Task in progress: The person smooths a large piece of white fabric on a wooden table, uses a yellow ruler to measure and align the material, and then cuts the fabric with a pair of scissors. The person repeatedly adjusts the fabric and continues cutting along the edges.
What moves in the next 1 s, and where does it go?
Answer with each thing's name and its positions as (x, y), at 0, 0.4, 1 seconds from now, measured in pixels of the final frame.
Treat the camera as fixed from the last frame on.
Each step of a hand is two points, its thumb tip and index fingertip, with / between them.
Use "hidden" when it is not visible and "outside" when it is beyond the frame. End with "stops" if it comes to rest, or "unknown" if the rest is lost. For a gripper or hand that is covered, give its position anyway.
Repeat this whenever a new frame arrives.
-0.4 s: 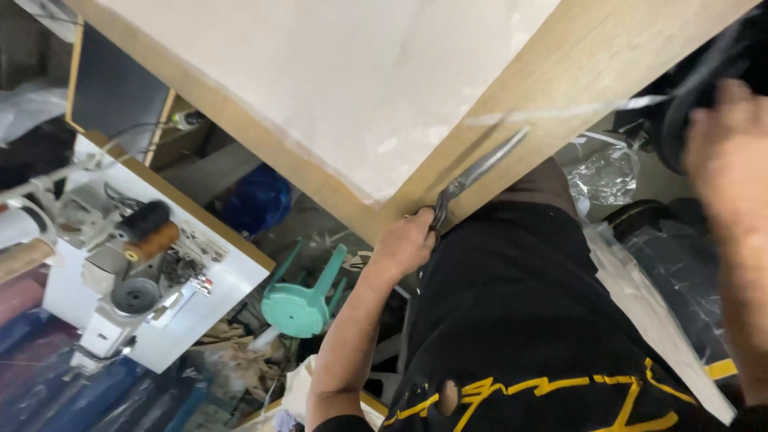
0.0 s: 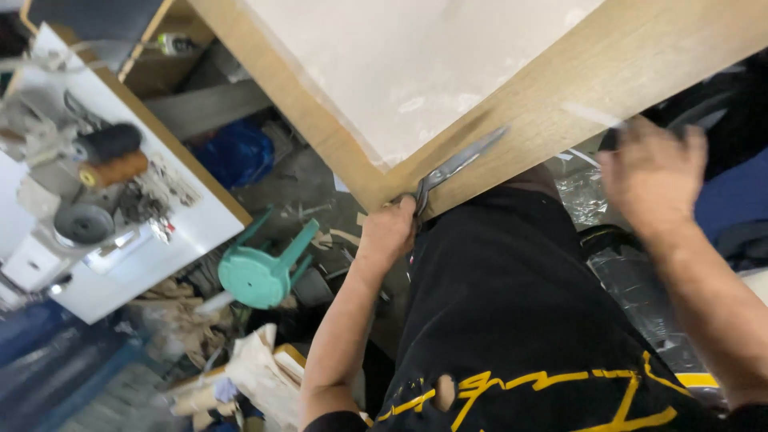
large metal scissors: (449, 169) (549, 76) (498, 141)
left hand: (410, 216)/(407, 214) (509, 135)/(520, 111) (356, 240)/(356, 244)

